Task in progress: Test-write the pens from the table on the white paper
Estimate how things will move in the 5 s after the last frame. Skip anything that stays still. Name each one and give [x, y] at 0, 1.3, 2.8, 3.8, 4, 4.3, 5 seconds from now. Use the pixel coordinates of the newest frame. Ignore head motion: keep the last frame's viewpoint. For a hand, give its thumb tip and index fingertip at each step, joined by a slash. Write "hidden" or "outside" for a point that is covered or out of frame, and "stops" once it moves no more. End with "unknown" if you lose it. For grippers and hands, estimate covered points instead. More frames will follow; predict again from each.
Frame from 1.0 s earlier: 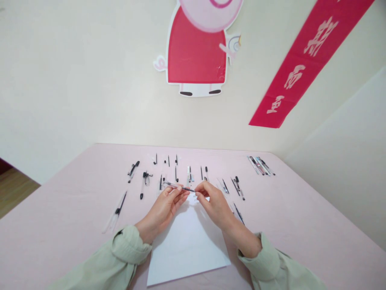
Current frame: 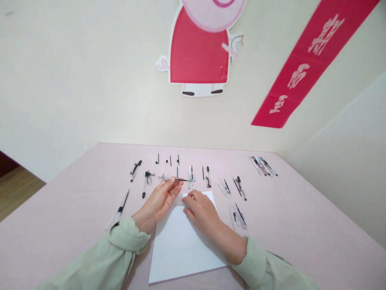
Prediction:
clear retractable pen: [176, 179] [178, 187] [185, 191] stops
clear pen barrel section: hidden [207, 196] [199, 196] [195, 193] stops
left hand: [174, 181]/[174, 181] [180, 186]/[178, 187] [185, 192]/[186, 192] [182, 191]/[182, 189] stops
right hand: [188, 208]/[184, 203] [205, 195]/[200, 191] [197, 198]/[194, 195] [197, 198]/[198, 195] [198, 196]/[198, 196] [199, 193]/[200, 203] [198, 194]/[200, 203]

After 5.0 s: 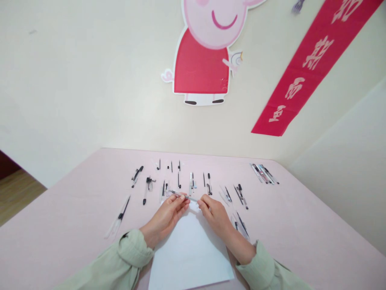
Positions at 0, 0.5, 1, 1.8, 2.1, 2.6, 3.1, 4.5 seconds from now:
clear retractable pen: [185, 197] [185, 198] [185, 197] [185, 199] [185, 199] [184, 198] [186, 200] [224, 199]
left hand: [185, 198]/[184, 196] [185, 198]/[185, 197] [185, 198]/[185, 197] [184, 195]/[188, 196] [184, 195]/[188, 196] [185, 194]/[187, 196] [186, 195]/[190, 200] [194, 203]/[199, 212]
right hand: [199, 201]/[201, 211] [199, 201]/[200, 213] [198, 202]/[201, 211] [197, 203]/[200, 213] [198, 201]/[199, 214] [197, 204]/[199, 215] [199, 200]/[194, 203] [230, 178]/[228, 190]

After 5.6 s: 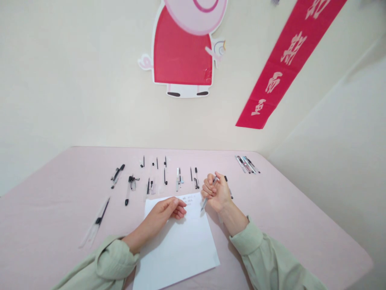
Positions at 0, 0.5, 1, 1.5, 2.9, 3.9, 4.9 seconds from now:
clear retractable pen: [209, 193] [209, 193] [207, 195] [207, 195] [195, 196] [191, 197] [192, 197]
left hand: [180, 199]/[185, 208] [181, 200]/[186, 208] [183, 203]/[182, 204] [176, 197]/[178, 197] [172, 197]/[173, 203] [178, 225]/[179, 210] [178, 225]/[179, 210]
right hand: [214, 172]/[214, 184] [216, 169]/[211, 181] [212, 172]/[205, 181] [212, 172]/[206, 181] [185, 195]/[186, 196] [181, 198]/[182, 201] [182, 199]/[182, 202]

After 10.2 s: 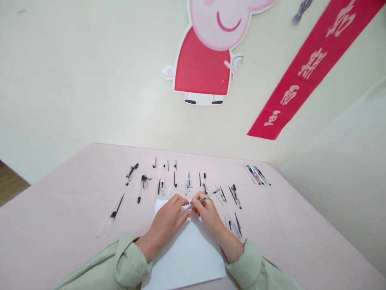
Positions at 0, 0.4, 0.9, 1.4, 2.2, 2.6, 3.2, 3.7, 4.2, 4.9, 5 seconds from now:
right hand: [193, 197]/[194, 205] [214, 183]/[198, 191] [210, 185]/[201, 194] [214, 182]/[201, 192] [212, 184]/[200, 192] [212, 183]/[201, 192] [210, 184]/[201, 193] [211, 184]/[201, 192] [212, 183]/[201, 192] [209, 185]/[200, 191] [209, 185]/[200, 191]

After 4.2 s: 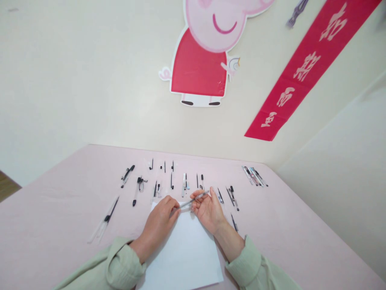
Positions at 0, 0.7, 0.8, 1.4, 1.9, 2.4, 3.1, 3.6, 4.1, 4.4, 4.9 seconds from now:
clear retractable pen: [194, 200] [192, 201] [192, 201] [193, 200] [194, 200] [192, 201] [192, 201] [192, 198] [221, 180] [248, 175] [247, 173]
right hand: [209, 185]/[197, 194] [206, 187]/[197, 193] [206, 188]/[197, 194] [210, 186]/[196, 193] [209, 186]/[196, 193] [207, 187]/[196, 194] [206, 187]/[196, 193] [186, 201]/[182, 200] [228, 184]/[226, 179] [251, 188]/[247, 183] [250, 182]/[246, 182]

